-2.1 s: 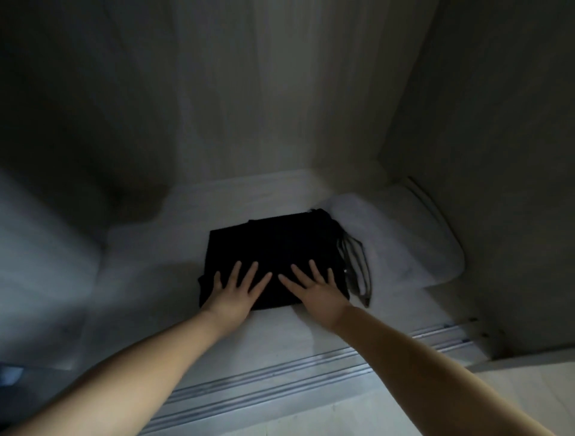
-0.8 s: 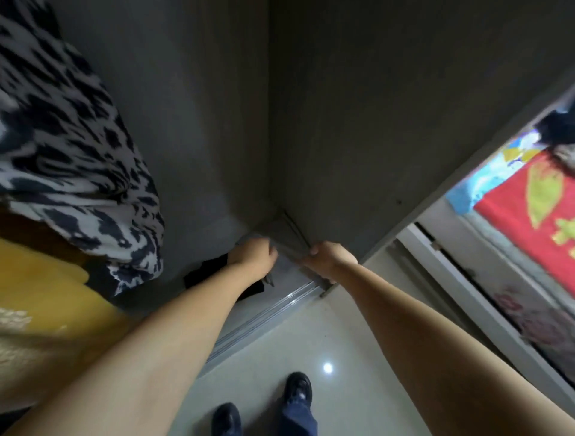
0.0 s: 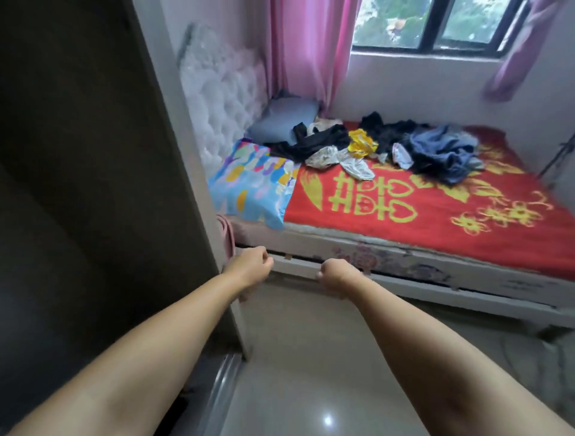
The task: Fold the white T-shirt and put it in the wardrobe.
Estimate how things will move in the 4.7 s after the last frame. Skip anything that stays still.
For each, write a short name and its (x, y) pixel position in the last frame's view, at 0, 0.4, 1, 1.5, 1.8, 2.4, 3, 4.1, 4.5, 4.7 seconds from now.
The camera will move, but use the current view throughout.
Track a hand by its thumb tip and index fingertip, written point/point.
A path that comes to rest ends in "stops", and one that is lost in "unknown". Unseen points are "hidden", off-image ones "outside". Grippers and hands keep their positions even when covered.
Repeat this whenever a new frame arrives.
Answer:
white printed T-shirt: (357, 167) (357, 167) (357, 167) (357, 167) (357, 167) (357, 167) (361, 159) (398, 113) (400, 113) (405, 105)
left hand: (270, 257)/(265, 264) (362, 218)/(356, 223) (374, 162)/(369, 167) (380, 156)/(377, 160) (381, 157)/(377, 159) (362, 184)/(362, 177) (361, 171)/(361, 173) (378, 73)/(383, 75) (373, 77)/(378, 76) (385, 59)/(380, 68)
right hand: (319, 273)/(326, 285) (417, 235)/(421, 248) (425, 183)/(427, 192) (429, 171)/(430, 176) (423, 165)/(423, 170) (383, 191)/(381, 188) (383, 194)/(381, 192) (413, 61)/(419, 59) (442, 50)/(445, 57) (444, 52)/(445, 61)

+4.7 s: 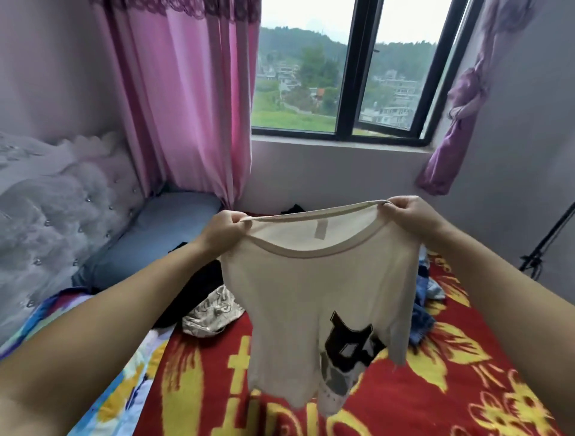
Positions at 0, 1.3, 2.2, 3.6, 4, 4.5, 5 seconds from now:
white printed T-shirt: (314, 301) (313, 310) (314, 307) (309, 264) (320, 235) (279, 379) (277, 385)
left hand: (251, 222)/(247, 236) (279, 206)/(291, 211) (325, 206)/(324, 218) (267, 163)/(266, 165) (251, 215)/(255, 211) outside outside
right hand: (376, 205)/(380, 218) (365, 208)/(362, 220) (328, 218)/(314, 208) (398, 230)/(390, 232) (405, 242)/(391, 247) outside outside

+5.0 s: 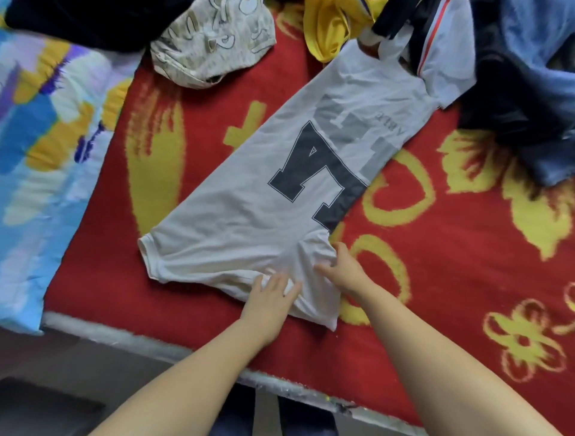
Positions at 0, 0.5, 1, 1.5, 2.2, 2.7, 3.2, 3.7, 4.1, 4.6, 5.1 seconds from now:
white printed T-shirt: (292, 189) (294, 188) (284, 177) (286, 176) (326, 149) (321, 166) (315, 195) (310, 236) (307, 236) (308, 232) (307, 229)
left hand: (276, 310)/(296, 277) (270, 295)/(274, 299) (209, 261)/(211, 264) (184, 232)/(183, 235) (236, 209)/(273, 188) (247, 242)/(252, 238) (229, 281)/(241, 281) (283, 237)/(293, 226) (275, 173)/(277, 143) (278, 121)/(277, 115) (249, 361)/(277, 312)
right hand: (317, 266)/(325, 257) (328, 256)/(334, 255) (287, 252)/(289, 230) (251, 285)/(230, 265) (267, 273)/(282, 227) (329, 262)/(314, 259) (348, 314)/(328, 298) (317, 252)/(312, 246) (347, 177)/(348, 157) (368, 143)/(377, 129) (317, 370)/(301, 317)

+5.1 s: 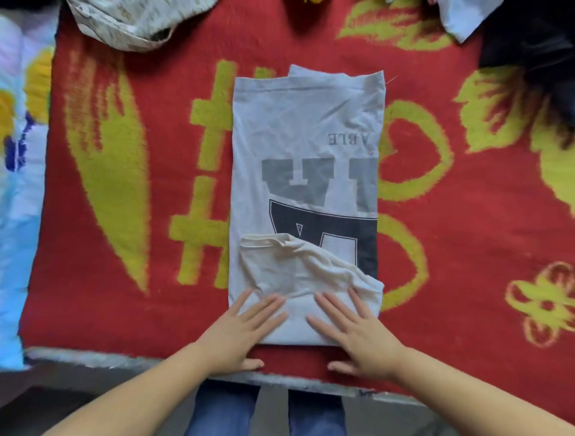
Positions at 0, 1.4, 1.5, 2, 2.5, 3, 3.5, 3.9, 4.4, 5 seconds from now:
white printed T-shirt: (305, 211) (308, 172) (306, 170) (312, 196) (310, 171) (312, 174) (310, 174) (311, 172) (319, 168) outside
left hand: (260, 363)/(283, 309) (259, 216)/(239, 187) (268, 240)/(257, 200) (234, 247)/(270, 227) (236, 137)/(226, 128) (269, 165)/(251, 140) (276, 191)/(263, 161) (282, 225)/(298, 184) (262, 171)/(303, 141) outside
right hand: (333, 364)/(310, 311) (366, 218)/(375, 186) (353, 242)/(354, 202) (370, 244)/(353, 236) (383, 135)/(396, 113) (373, 154)/(379, 129) (347, 178)/(354, 149) (341, 225)/(326, 179) (360, 174)/(332, 139) (209, 404)/(38, 376)

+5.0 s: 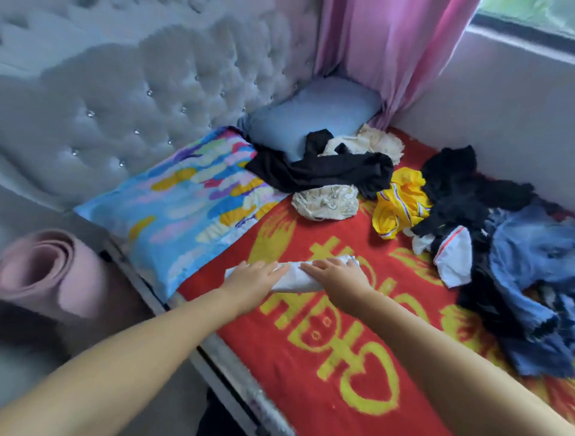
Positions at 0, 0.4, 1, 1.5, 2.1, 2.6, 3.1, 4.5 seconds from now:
white printed T-shirt: (295, 276) (72, 411) outside outside outside outside outside outside
left hand: (259, 279)/(286, 260) outside/(51, 386) unknown
right hand: (326, 280)/(301, 260) (132, 378)/(74, 376) unknown

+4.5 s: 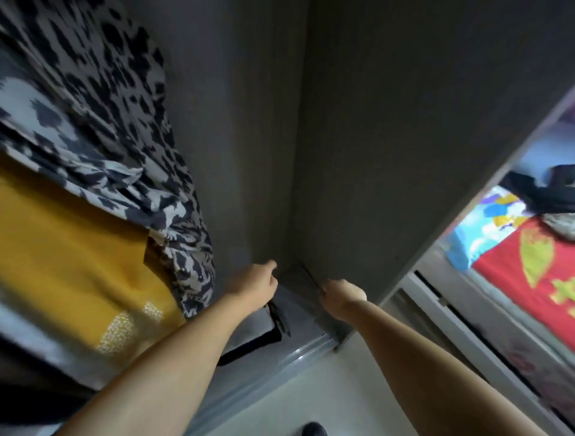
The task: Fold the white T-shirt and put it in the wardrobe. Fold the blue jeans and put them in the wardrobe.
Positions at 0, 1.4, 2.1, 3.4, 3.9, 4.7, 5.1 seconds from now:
left hand: (272, 271)/(276, 261) outside outside outside outside outside outside
right hand: (321, 287)/(323, 290) outside outside outside outside outside outside

